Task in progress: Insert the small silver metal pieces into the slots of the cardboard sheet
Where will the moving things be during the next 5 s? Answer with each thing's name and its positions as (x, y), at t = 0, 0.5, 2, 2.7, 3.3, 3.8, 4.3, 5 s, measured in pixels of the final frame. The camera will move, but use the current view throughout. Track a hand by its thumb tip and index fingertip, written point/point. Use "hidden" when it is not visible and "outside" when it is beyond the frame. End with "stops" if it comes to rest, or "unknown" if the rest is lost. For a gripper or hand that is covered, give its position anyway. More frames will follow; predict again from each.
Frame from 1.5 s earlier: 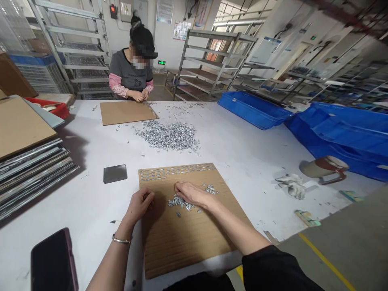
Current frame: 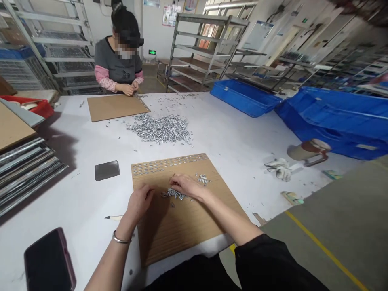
left hand: (152, 191)/(154, 192) (159, 190)/(163, 193) (167, 178)/(166, 179) (167, 181)/(166, 182) (167, 180)/(166, 181) stops
right hand: (173, 186)/(172, 187) (174, 183)/(172, 187) (171, 167)/(169, 167) (176, 166)/(174, 169) (182, 175)/(182, 176) (180, 165)/(177, 166) (179, 164)/(176, 165) (189, 175)/(187, 176)

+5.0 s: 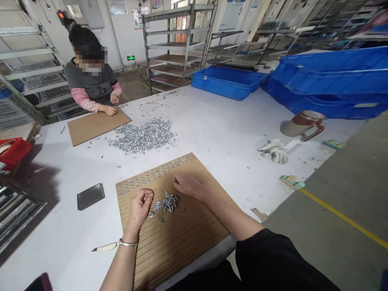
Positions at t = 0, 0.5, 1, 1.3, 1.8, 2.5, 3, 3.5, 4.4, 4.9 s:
white-handled craft knife: (105, 247) (105, 247) (105, 247) (126, 221) (124, 215) (133, 220) (132, 221) (133, 213) (132, 221) (131, 222)
small silver metal piece: hidden hidden (142, 208) (98, 251) (92, 247) (118, 227) (116, 229) stops
left hand: (153, 195)/(153, 196) (152, 196)/(153, 197) (141, 208)/(145, 210) (94, 255)/(97, 252) (96, 250)/(96, 242) (117, 229)/(118, 223) (116, 231)/(118, 226) (118, 233)/(119, 228) (116, 233)/(118, 230) (117, 235)/(118, 232)
right hand: (177, 184)/(175, 186) (165, 175)/(165, 177) (146, 208)/(147, 213) (117, 242)/(113, 238) (118, 227)/(118, 226) (126, 225)/(126, 227) (127, 226)/(126, 228) (129, 219)/(128, 222) (126, 228)/(125, 230) (126, 227)/(125, 230)

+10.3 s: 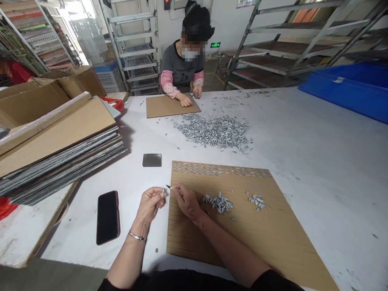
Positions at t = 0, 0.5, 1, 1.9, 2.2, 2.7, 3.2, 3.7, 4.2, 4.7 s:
white-handled craft knife: (172, 188) hidden hidden (144, 192) stops
dark gray sanding block: (152, 160) (149, 164) (153, 171) (162, 194) (162, 196) (170, 205) (176, 204) (177, 200) (172, 200) (177, 183)
small silver metal piece: (164, 192) (146, 186) (147, 186) (155, 196) (154, 199) (157, 198) (159, 198) (160, 198) (161, 203) (166, 205)
left hand: (165, 194)/(164, 192) (146, 189)/(147, 185) (148, 189)/(148, 187) (157, 199)/(157, 198) (158, 201)/(158, 199) (157, 199)/(159, 197) (159, 201)/(161, 198) (160, 199)/(162, 196) (163, 203)/(163, 204) (166, 204)/(167, 207)
right hand: (175, 190)/(173, 192) (152, 174)/(150, 166) (157, 175)/(148, 165) (172, 193)/(157, 185) (172, 196)/(157, 189) (182, 208)/(162, 201) (184, 207)/(166, 201) (188, 207)/(170, 199) (184, 207)/(165, 198) (184, 194)/(168, 184)

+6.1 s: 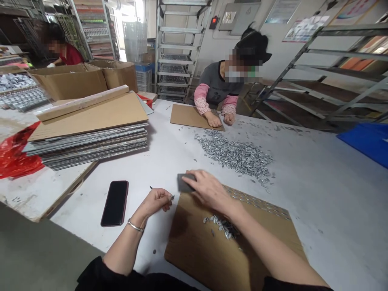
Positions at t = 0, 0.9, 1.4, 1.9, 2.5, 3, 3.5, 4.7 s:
dark gray sanding block: (187, 183) (180, 178) (162, 165) stops
small silver metal piece: (172, 197) (168, 195) (163, 184) (194, 203) (243, 194) hidden hidden hidden
left hand: (175, 199)/(172, 203) (170, 196)/(168, 199) (164, 186)/(164, 189) (196, 206)/(193, 209) (211, 197)/(206, 198) stops
right hand: (193, 196)/(179, 185) (186, 187)/(174, 176) (165, 179)/(162, 180) (192, 202)/(193, 203) (243, 195)/(241, 196) (242, 193)/(238, 194) (249, 211)/(245, 211) (249, 196)/(244, 195)

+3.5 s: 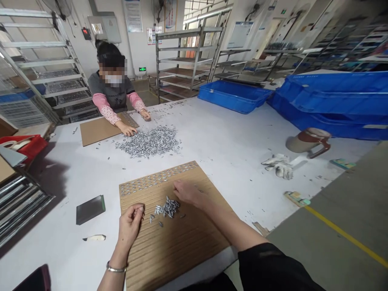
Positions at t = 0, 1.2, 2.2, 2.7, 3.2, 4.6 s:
right hand: (177, 189)/(176, 191) (173, 176)/(171, 178) (188, 184)/(185, 183) (178, 175)/(175, 177) (189, 173)/(188, 175) (181, 171)/(181, 174)

